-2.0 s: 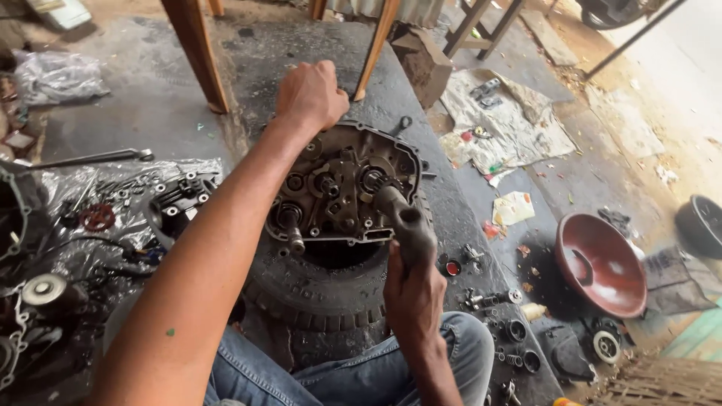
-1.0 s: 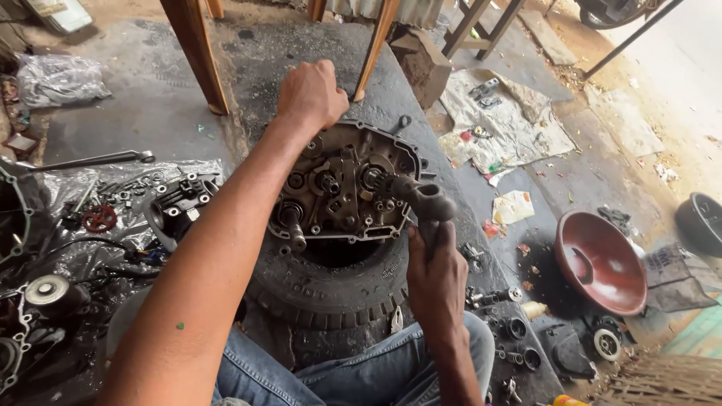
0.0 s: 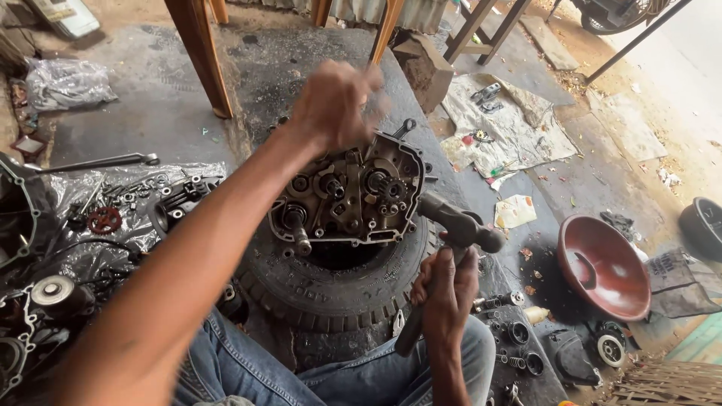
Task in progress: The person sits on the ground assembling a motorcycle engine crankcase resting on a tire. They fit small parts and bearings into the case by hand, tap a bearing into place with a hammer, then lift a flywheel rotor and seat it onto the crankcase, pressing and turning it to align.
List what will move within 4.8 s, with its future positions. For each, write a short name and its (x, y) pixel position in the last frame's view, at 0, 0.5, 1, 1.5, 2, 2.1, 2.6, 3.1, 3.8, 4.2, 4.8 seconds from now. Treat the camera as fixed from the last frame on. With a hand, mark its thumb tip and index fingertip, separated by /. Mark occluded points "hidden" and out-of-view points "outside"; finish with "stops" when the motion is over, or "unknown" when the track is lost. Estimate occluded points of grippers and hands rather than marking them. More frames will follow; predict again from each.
ball-peen hammer: (448, 254) (451, 290) (435, 243) (434, 241) (443, 253) (443, 253) (449, 256) (427, 244) (429, 239) (433, 244) (423, 242)
left hand: (387, 95)/(368, 98) (408, 209)/(391, 182) (404, 209)/(384, 187) (409, 220)/(387, 199) (404, 216)/(395, 187) (405, 217)/(393, 188) (412, 220)/(391, 190) (408, 216)/(388, 192) (402, 218)/(390, 190) (398, 213)/(388, 189) (390, 206)/(387, 187)
right hand: (448, 250)/(443, 241) (451, 285)/(444, 274) (448, 227)/(426, 230) (450, 225)/(427, 231) (459, 242)/(434, 242) (460, 243)/(433, 240) (460, 246)/(436, 240) (419, 253)/(431, 238) (419, 249)/(433, 229) (422, 245)/(436, 227) (419, 254)/(435, 231)

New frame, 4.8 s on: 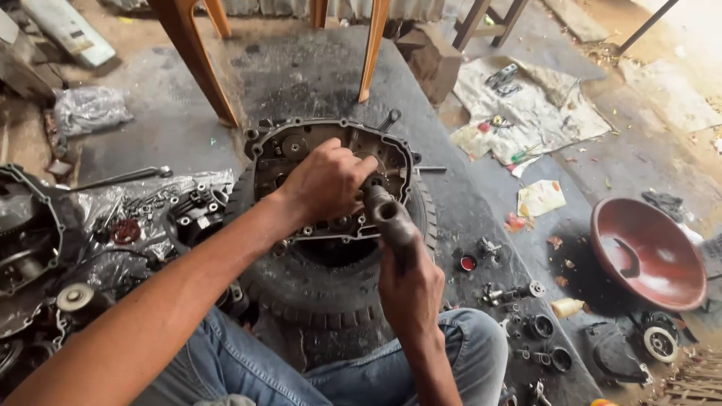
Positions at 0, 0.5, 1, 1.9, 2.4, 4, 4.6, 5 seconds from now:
ball-peen hammer: (395, 231) (425, 237) (444, 238) (441, 264) (440, 277) hidden hidden hidden
left hand: (365, 198)/(358, 179) (372, 201)/(356, 174) (344, 105)/(327, 93) (356, 108)/(318, 123) (351, 109)/(324, 120) (361, 201)/(381, 179) (351, 168)/(366, 146) (348, 158)/(351, 143)
right hand: (391, 243)/(406, 219) (409, 249)/(412, 239) (436, 243)/(426, 238) unknown

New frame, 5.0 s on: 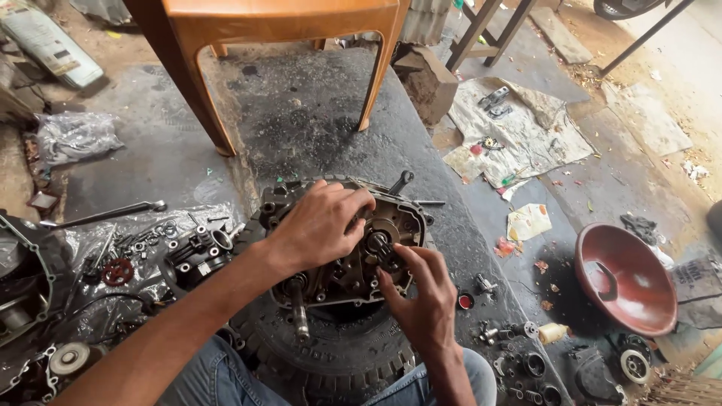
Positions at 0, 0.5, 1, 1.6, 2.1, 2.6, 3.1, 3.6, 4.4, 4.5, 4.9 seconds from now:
small dark steel gear: (390, 261) (388, 254) (396, 255) (385, 247) (388, 259) (387, 262) (388, 262) (387, 252) (384, 248) (381, 245) (386, 237)
left hand: (362, 224)/(366, 208) (360, 221)/(361, 211) (371, 210)/(381, 203) (373, 216)/(379, 205) (369, 207)/(373, 207) (374, 209)/(377, 213) (366, 236)/(365, 230) (373, 232)/(368, 232) (360, 227)/(376, 231) (357, 230)/(375, 231) (363, 226)/(380, 221)
right hand: (380, 270)/(397, 244) (370, 259)/(385, 231) (380, 264)/(397, 235) (378, 260)/(396, 230) (386, 278)/(403, 248) (383, 282)/(400, 252) (384, 277)/(398, 246) (380, 266)/(398, 236) (375, 260)/(394, 230) (374, 258)/(394, 228) (377, 248)/(401, 225)

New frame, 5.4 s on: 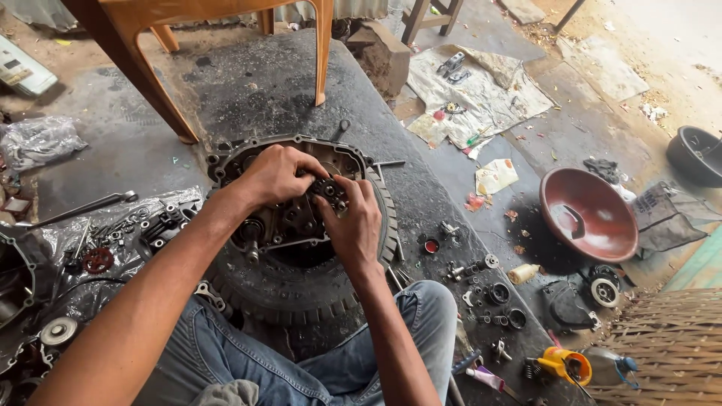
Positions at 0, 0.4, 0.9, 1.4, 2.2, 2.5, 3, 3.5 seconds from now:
motorcycle engine crankcase: (293, 194) (293, 194) (293, 194) (287, 186) (285, 184) (284, 182) (283, 187) (290, 188)
small dark steel gear: (329, 193) (331, 190) (331, 189) (324, 186) (314, 177) stops
left hand: (307, 179)/(324, 174) (316, 175)/(324, 168) (312, 180)/(304, 125) (310, 189)/(302, 125) (292, 165)/(292, 117) (281, 170)/(294, 118) (193, 150)/(171, 129) (216, 179)/(216, 160)
right hand: (319, 198)/(338, 177) (318, 198)/(335, 176) (320, 196)/(333, 171) (319, 198)/(327, 167) (343, 168)/(335, 116) (333, 121)/(344, 112) (385, 140)/(386, 134) (375, 173)/(374, 162)

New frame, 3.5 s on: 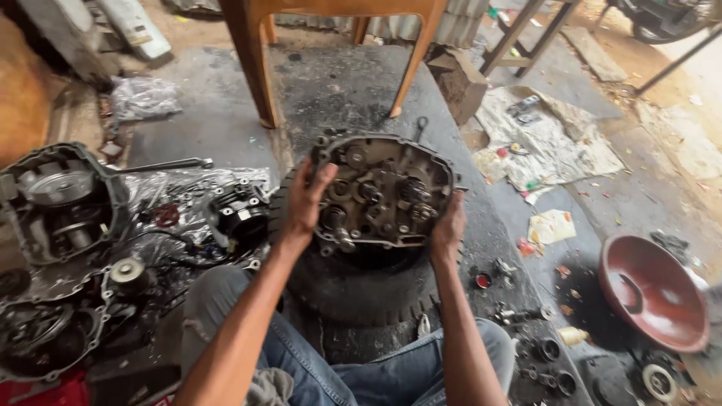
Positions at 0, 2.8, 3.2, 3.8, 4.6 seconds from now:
round metal flywheel rotor: (61, 185) hidden hidden (417, 203) (397, 201)
left hand: (330, 168)/(321, 153) (403, 304)/(392, 249) (285, 221)/(273, 221) (291, 196)/(288, 188) (294, 198)/(295, 184)

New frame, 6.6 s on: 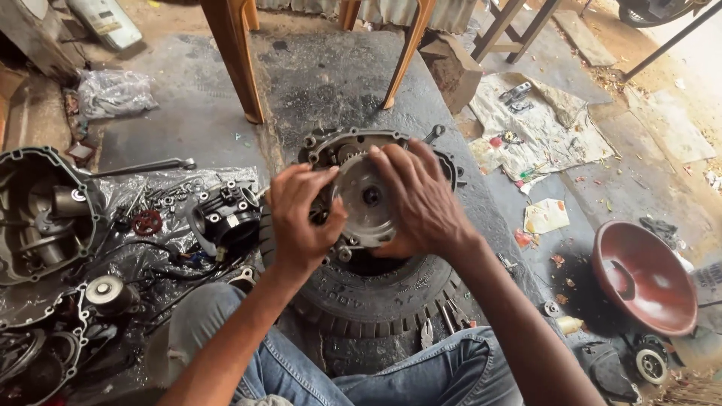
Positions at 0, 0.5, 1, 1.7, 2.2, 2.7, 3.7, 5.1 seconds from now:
round metal flywheel rotor: (371, 197) (371, 202) (382, 211) (373, 204) (379, 206) (376, 206) stops
left hand: (344, 201)/(337, 177) (344, 199)/(338, 167) (352, 257)/(391, 164) (359, 183)/(369, 157) (351, 222)/(358, 170) (348, 220)/(355, 170) (345, 212)/(351, 169) (347, 230)/(341, 174)
right hand: (362, 254)/(383, 148) (366, 253)/(395, 154) (392, 258)/(435, 187) (380, 252)/(408, 162) (425, 213)/(407, 163) (454, 198)/(431, 185) (410, 235)/(381, 158) (418, 224)/(367, 162)

